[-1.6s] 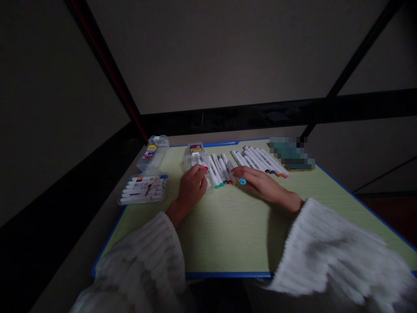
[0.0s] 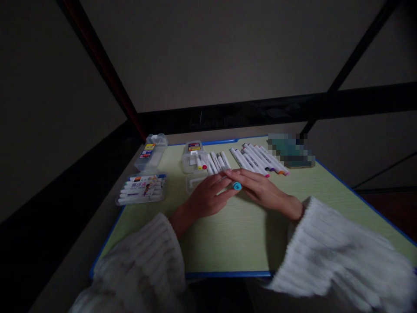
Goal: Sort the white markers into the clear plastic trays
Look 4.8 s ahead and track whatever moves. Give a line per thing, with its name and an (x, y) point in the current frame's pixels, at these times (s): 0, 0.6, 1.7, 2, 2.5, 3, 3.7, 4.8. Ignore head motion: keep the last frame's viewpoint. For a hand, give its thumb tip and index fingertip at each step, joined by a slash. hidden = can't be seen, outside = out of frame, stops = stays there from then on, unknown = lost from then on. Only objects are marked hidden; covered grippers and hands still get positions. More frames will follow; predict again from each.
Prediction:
white marker with light blue cap: (231, 182) (228, 184) (210, 177) (203, 168) (199, 166) (198, 167) stops
left hand: (225, 195)/(239, 191) (228, 195)/(235, 185) (205, 179)/(211, 174) (200, 174)/(206, 167) (199, 172)/(202, 168) (197, 172)/(201, 166) stops
right hand: (238, 186)/(225, 172) (233, 192)/(223, 172) (233, 189)/(218, 179) (231, 190)/(217, 180) (231, 190)/(217, 182) (230, 191)/(217, 184) stops

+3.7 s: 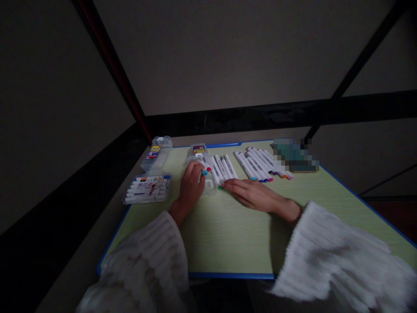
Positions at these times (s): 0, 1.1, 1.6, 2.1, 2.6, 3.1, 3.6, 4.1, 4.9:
left hand: (202, 173)/(207, 169) (199, 174)/(204, 171) (200, 175)/(205, 168) (201, 176)/(204, 162) (200, 176)/(204, 160) (200, 176)/(203, 161) (202, 176)/(203, 161) (203, 176)/(202, 158) (198, 174)/(200, 162)

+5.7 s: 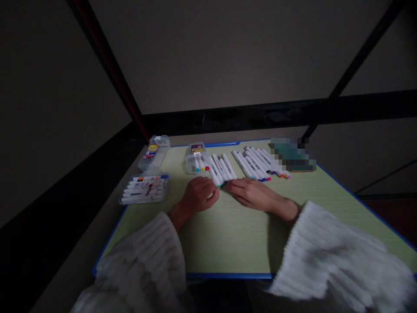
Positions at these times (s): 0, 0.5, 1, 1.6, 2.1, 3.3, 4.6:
white marker with dark blue cap: (248, 165) (248, 165) (245, 164) (246, 165) (245, 165) (246, 163) (234, 171)
left hand: (217, 187)/(212, 195) (217, 187)/(212, 195) (218, 187)/(212, 194) (218, 187)/(212, 194) (218, 188)/(212, 194) (219, 188)/(213, 194) (217, 186)/(221, 185)
right hand: (234, 194)/(225, 191) (253, 176)/(259, 173) (254, 178)/(259, 174) (253, 179)/(260, 178) (256, 177)/(261, 179) (254, 167)/(252, 165) (240, 179)/(239, 171)

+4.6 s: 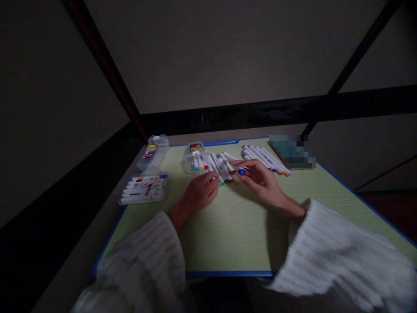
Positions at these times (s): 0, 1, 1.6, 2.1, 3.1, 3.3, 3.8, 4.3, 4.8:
white marker with dark blue cap: (234, 169) (223, 182) (208, 180) (195, 171) (194, 171) (194, 171) (193, 168) stops
left hand: (217, 185)/(221, 184) (222, 185)/(220, 178) (211, 182)/(213, 170) (199, 174)/(199, 165) (195, 171)/(196, 167) (196, 172)/(197, 167) (195, 170)/(195, 164) (192, 173)/(197, 164) (190, 172)/(197, 166)
right hand: (240, 177)/(239, 169) (229, 196)/(226, 181) (235, 184)/(233, 174) (235, 183)/(232, 176) (233, 186)/(229, 181) (232, 187)/(227, 182) (232, 190)/(225, 184) (232, 192)/(224, 187) (232, 193)/(224, 188)

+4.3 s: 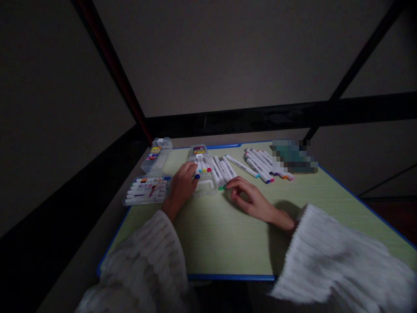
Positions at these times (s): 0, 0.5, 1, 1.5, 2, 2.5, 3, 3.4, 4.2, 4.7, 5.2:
right hand: (234, 196)/(226, 190) (233, 197)/(226, 192) (232, 199)/(224, 195) (232, 201)/(223, 197) (231, 203)/(221, 198) (231, 204)/(221, 200) (230, 205)/(221, 202) (231, 205)/(222, 202) (231, 206)/(220, 203) stops

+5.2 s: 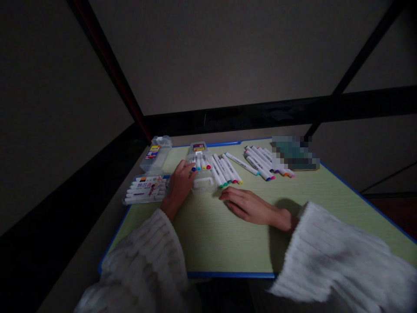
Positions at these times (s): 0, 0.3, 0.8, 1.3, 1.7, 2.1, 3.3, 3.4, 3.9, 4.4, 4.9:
open clear plastic marker case: (201, 164) (201, 164) (201, 164) (201, 164) (201, 164) (201, 164) (205, 165) (207, 165) stops
left hand: (195, 171)/(196, 165) (197, 172)/(201, 167) (197, 171)/(200, 168) (198, 171)/(201, 169) (197, 168)/(199, 168) (197, 170)/(194, 178) (201, 177)/(202, 180) (204, 179)/(204, 180) (207, 180)/(206, 177) (205, 176)/(205, 175) (206, 175)/(208, 177)
right hand: (231, 205)/(219, 203) (231, 205)/(219, 203) (230, 205)/(219, 203) (230, 205)/(219, 203) (230, 206)/(219, 205) (231, 204)/(221, 203) (230, 205)/(227, 209) (230, 205)/(227, 209) (235, 189)/(236, 188) (235, 181)/(237, 177) (233, 180)/(236, 178)

